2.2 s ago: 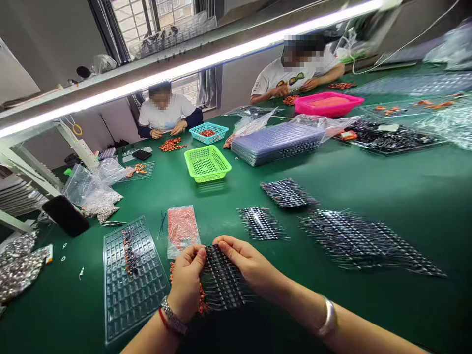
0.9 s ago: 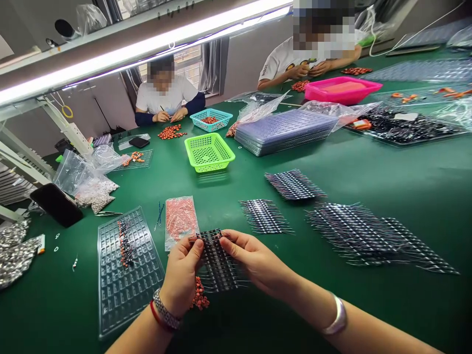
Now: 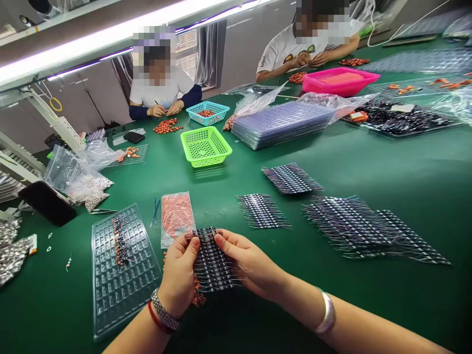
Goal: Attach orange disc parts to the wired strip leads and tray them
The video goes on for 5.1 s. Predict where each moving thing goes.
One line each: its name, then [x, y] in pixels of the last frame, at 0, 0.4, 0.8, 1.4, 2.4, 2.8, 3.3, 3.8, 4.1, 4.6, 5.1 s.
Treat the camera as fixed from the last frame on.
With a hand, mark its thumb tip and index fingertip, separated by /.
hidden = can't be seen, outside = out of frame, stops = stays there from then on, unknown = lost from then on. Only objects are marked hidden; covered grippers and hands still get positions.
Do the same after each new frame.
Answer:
black wired component strip: [206, 261] [206, 260] [205, 260] [205, 257] [203, 244] [202, 239] [198, 234] [198, 236] [198, 232] stops
black wired component strip: [221, 259] [220, 258] [219, 258] [219, 255] [216, 240] [215, 237] [212, 232] [212, 233] [211, 230] [208, 228] [210, 225]

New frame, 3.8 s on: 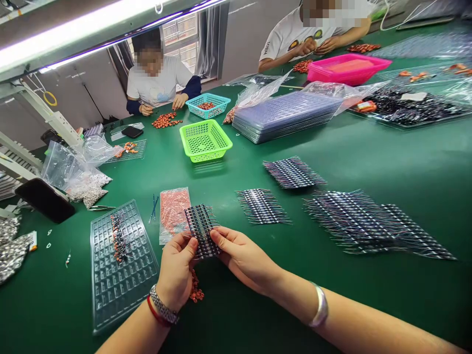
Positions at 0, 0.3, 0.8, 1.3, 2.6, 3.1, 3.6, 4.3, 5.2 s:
black wired component strip: [195, 233] [195, 228] [194, 226] [194, 226] [201, 246] [217, 264] [216, 266] [214, 268] [211, 273]
left hand: [205, 237]/[202, 233] [202, 233]/[200, 228] [203, 237]/[199, 231] [204, 236]/[199, 232] [195, 232]/[195, 233] [211, 244]/[208, 250] [214, 247]/[208, 253] [206, 243]/[205, 249] [201, 242]/[200, 248]
right hand: [210, 232]/[203, 238] [210, 228]/[203, 233] [210, 234]/[203, 238] [209, 233]/[203, 240] [209, 266]/[209, 255] [213, 242]/[206, 231] [211, 236]/[210, 239] [222, 236]/[214, 226] [221, 278]/[225, 299]

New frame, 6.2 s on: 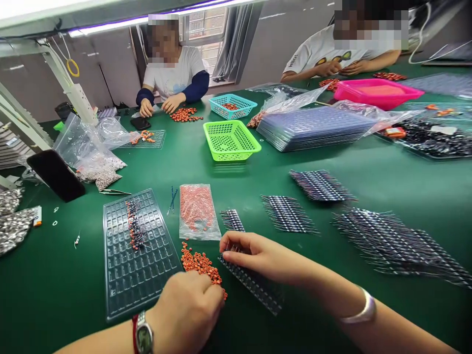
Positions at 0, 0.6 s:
black wired component strip: [251, 282] [265, 282]
left hand: [218, 303]/[217, 311] [213, 266]/[214, 268]
right hand: [219, 258]/[225, 260] [231, 254]/[239, 260]

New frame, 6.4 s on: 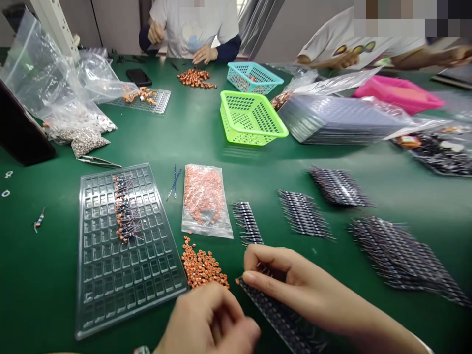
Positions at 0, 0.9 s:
black wired component strip: [279, 319] [285, 328]
small wired piece with orange disc: [239, 281] [242, 305]
right hand: [236, 270]/[261, 289] [290, 319]/[277, 316]

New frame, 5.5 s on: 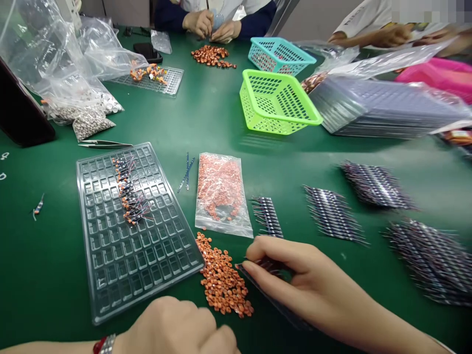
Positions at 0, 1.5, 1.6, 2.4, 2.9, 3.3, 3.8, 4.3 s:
black wired component strip: [277, 298] [289, 288] [277, 279] [264, 278] [260, 274] [262, 276] [259, 275] [258, 271]
small wired piece with orange disc: hidden [127, 216] [124, 211] [137, 215] stops
left hand: [230, 330]/[220, 341] [122, 204]/[116, 205] [121, 201]/[115, 201] [134, 210]/[129, 205] [137, 213]/[132, 208] stops
right hand: [249, 259]/[264, 283] [256, 247]/[249, 249] [249, 246]/[249, 253] [235, 245]/[252, 262] [234, 243]/[249, 260] [236, 247]/[254, 265] [234, 248]/[251, 264] [234, 242]/[248, 260]

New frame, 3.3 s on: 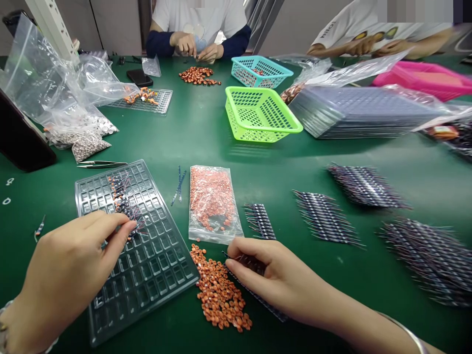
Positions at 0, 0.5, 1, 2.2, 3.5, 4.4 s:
black wired component strip: [257, 288] [254, 287] [253, 283] [251, 288] [245, 283] [242, 344]
small wired piece with orange disc: [133, 232] [133, 232] [132, 234] [133, 233] [136, 232] [123, 244]
left hand: [132, 230]/[127, 226] [132, 232]/[128, 227] [132, 231]/[128, 227] [131, 231]/[129, 227] [132, 231]/[130, 234] [213, 331]/[219, 333]
right hand: [230, 259]/[248, 277] [228, 260]/[246, 276] [227, 254]/[242, 272] [225, 259]/[242, 276] [223, 264]/[235, 287] [218, 317]/[225, 322]

